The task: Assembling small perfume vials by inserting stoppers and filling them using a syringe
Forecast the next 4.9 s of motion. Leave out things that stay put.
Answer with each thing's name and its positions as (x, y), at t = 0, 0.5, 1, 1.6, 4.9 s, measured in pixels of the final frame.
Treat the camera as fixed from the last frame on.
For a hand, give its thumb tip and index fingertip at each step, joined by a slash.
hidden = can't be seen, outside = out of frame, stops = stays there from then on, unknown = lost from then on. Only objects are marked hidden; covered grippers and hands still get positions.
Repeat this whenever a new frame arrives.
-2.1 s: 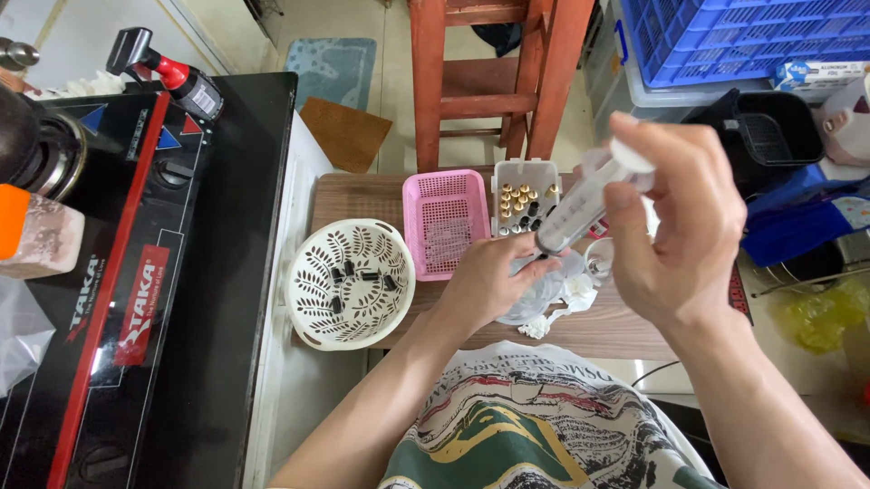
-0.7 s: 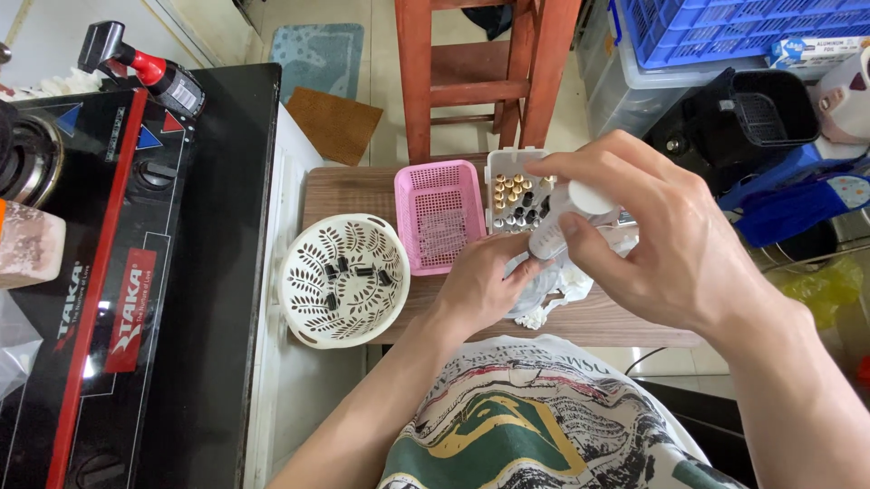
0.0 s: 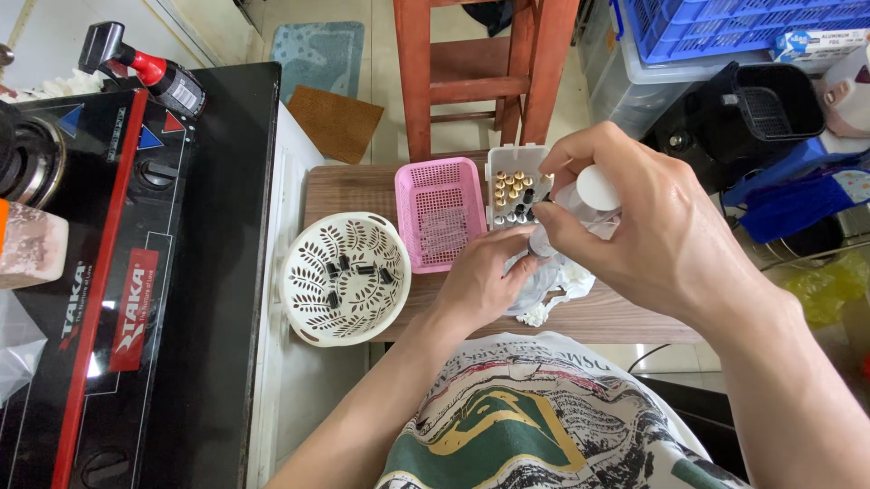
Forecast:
left hand: (539, 257)/(546, 238) (546, 260)/(535, 250) (587, 260)/(579, 181) (583, 250)/(559, 259) (597, 247)/(575, 244)
right hand: (551, 211)/(554, 176) (549, 210)/(562, 172) (555, 212)/(556, 187) (550, 198)/(585, 185) unknown

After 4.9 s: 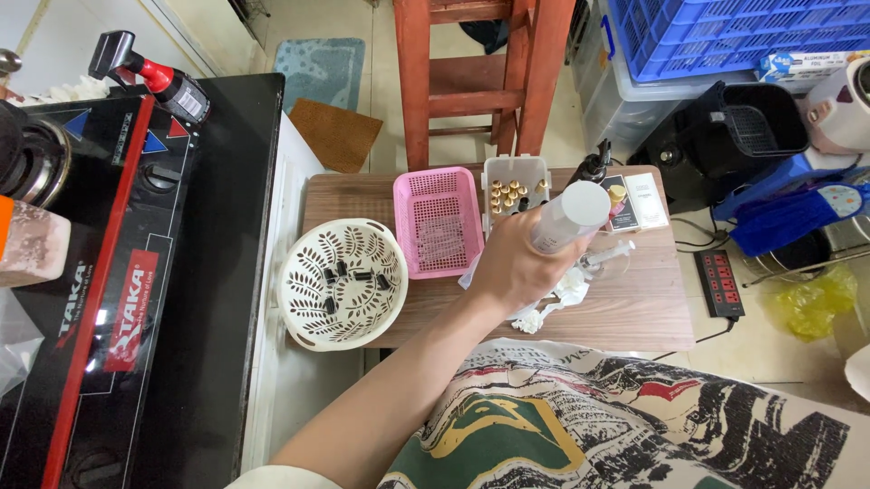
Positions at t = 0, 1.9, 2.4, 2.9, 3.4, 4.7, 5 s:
left hand: (593, 243)/(571, 241) (594, 243)/(575, 253) (571, 245)/(555, 262) (581, 245)/(566, 246) (580, 241)/(565, 254) stops

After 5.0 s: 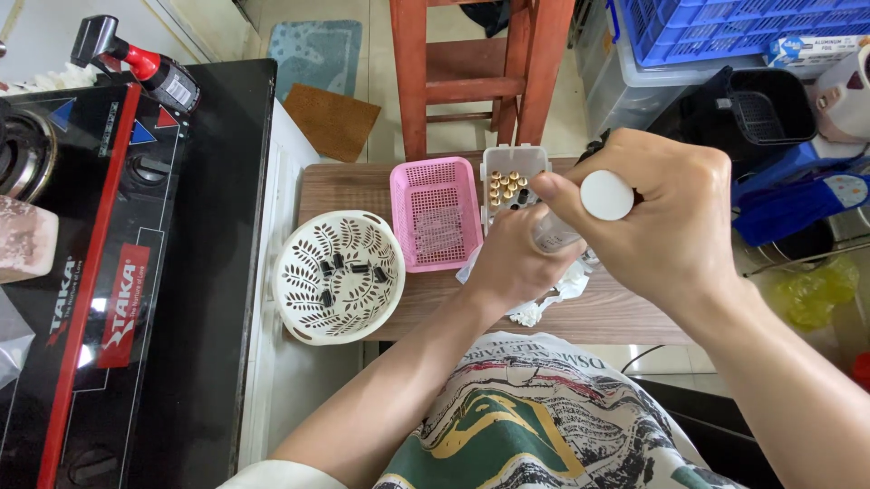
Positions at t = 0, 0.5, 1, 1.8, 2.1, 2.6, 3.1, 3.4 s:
large clear plastic syringe: (570, 221) (564, 224) (569, 215) (569, 219) (577, 211) (577, 208) (576, 200) (565, 203)
left hand: (583, 239)/(559, 249) (572, 246)/(547, 260) (576, 240)/(572, 239) (577, 242)/(559, 245) (581, 235)/(564, 252) (581, 236)/(572, 234) (586, 237)/(567, 245) (575, 232)/(554, 242)
right hand: (538, 176)/(577, 202) (530, 192)/(553, 208) (543, 199)/(532, 180) (565, 212)/(513, 209) (569, 208)/(542, 186) (611, 218)/(590, 194) (664, 155)/(647, 144) (702, 159)/(680, 149)

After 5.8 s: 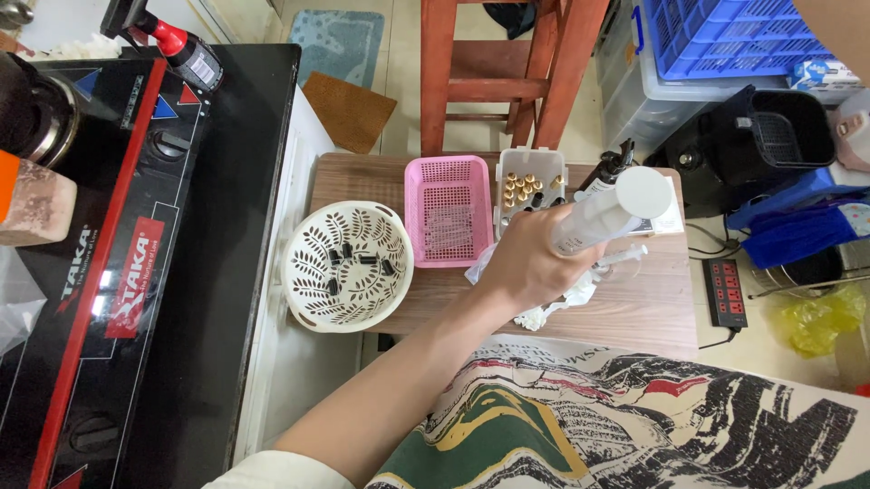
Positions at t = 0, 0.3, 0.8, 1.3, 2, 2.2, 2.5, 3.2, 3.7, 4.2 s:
large clear plastic syringe: (598, 217) (600, 218) (599, 219) (594, 218) (592, 221) (592, 223) (592, 227) (600, 227) (607, 215) (610, 197)
left hand: (603, 246)/(582, 251) (603, 246)/(582, 249) (603, 247)/(585, 249) (601, 250)/(594, 236) (607, 248)/(587, 256) (606, 247)/(586, 255) (598, 253)/(586, 253) (598, 256)/(589, 250) (610, 247)/(594, 247) (615, 258)/(593, 228)

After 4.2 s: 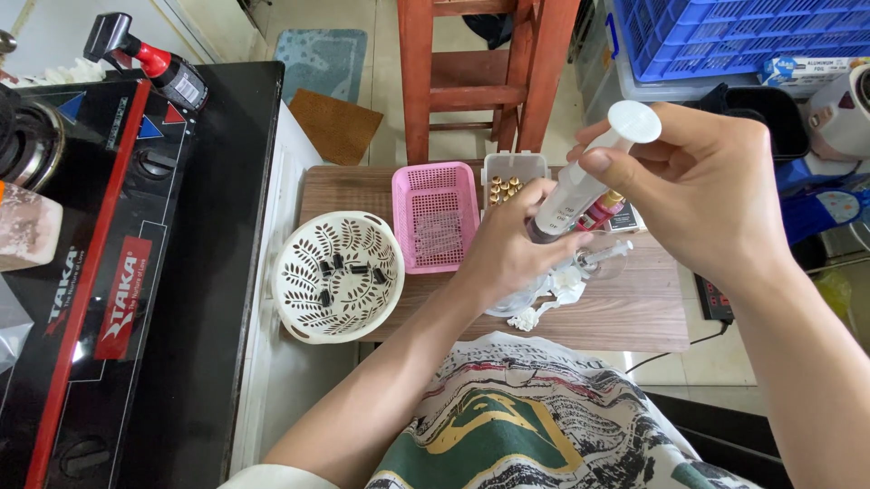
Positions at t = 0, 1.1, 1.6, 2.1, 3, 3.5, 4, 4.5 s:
large clear plastic syringe: (582, 181) (577, 187) (578, 187) (587, 203) (580, 210) stops
left hand: (592, 240)/(570, 215) (590, 223)/(587, 221) (584, 223)/(565, 231) (606, 234)/(581, 238) (582, 239)/(548, 249) (589, 233)/(556, 252) stops
right hand: (583, 156)/(585, 147) (582, 141)/(574, 141) (589, 141)/(579, 144) (567, 140)/(571, 203) (561, 117)/(611, 220) (561, 110)/(603, 212) (552, 125)/(581, 215) (559, 112)/(613, 211)

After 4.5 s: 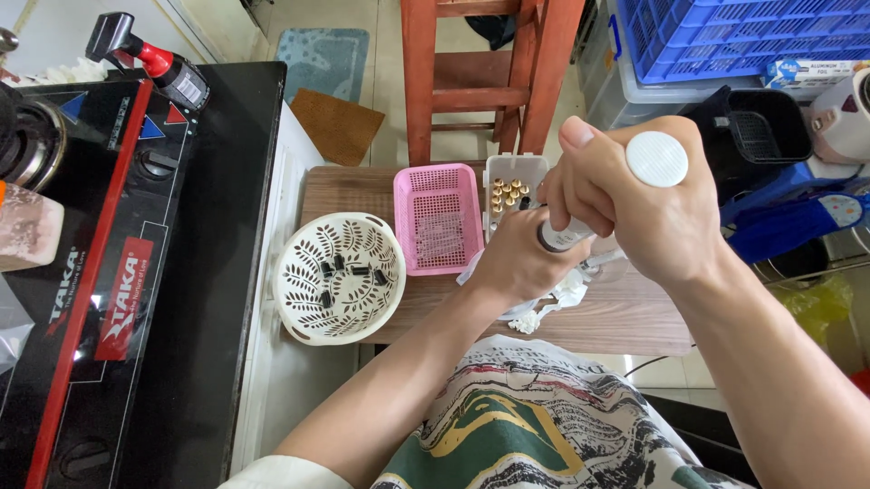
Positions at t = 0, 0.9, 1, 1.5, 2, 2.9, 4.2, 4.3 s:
large clear plastic syringe: (582, 217) (593, 204) (592, 202) (593, 214) (590, 215) (596, 204) (593, 212) (593, 214)
left hand: (592, 238)/(557, 257) (589, 242)/(568, 262) (582, 243)/(562, 255) (597, 242)/(572, 257) (585, 243)/(566, 251) (586, 241)/(566, 251) (592, 241)/(576, 244) (591, 242)/(573, 243)
right hand: (563, 124)/(617, 224) (539, 175)/(550, 213) (524, 187)/(540, 226) (563, 129)/(604, 218) (576, 117)/(633, 219) (561, 142)/(572, 191) (586, 96)/(632, 207) (587, 98)/(634, 210)

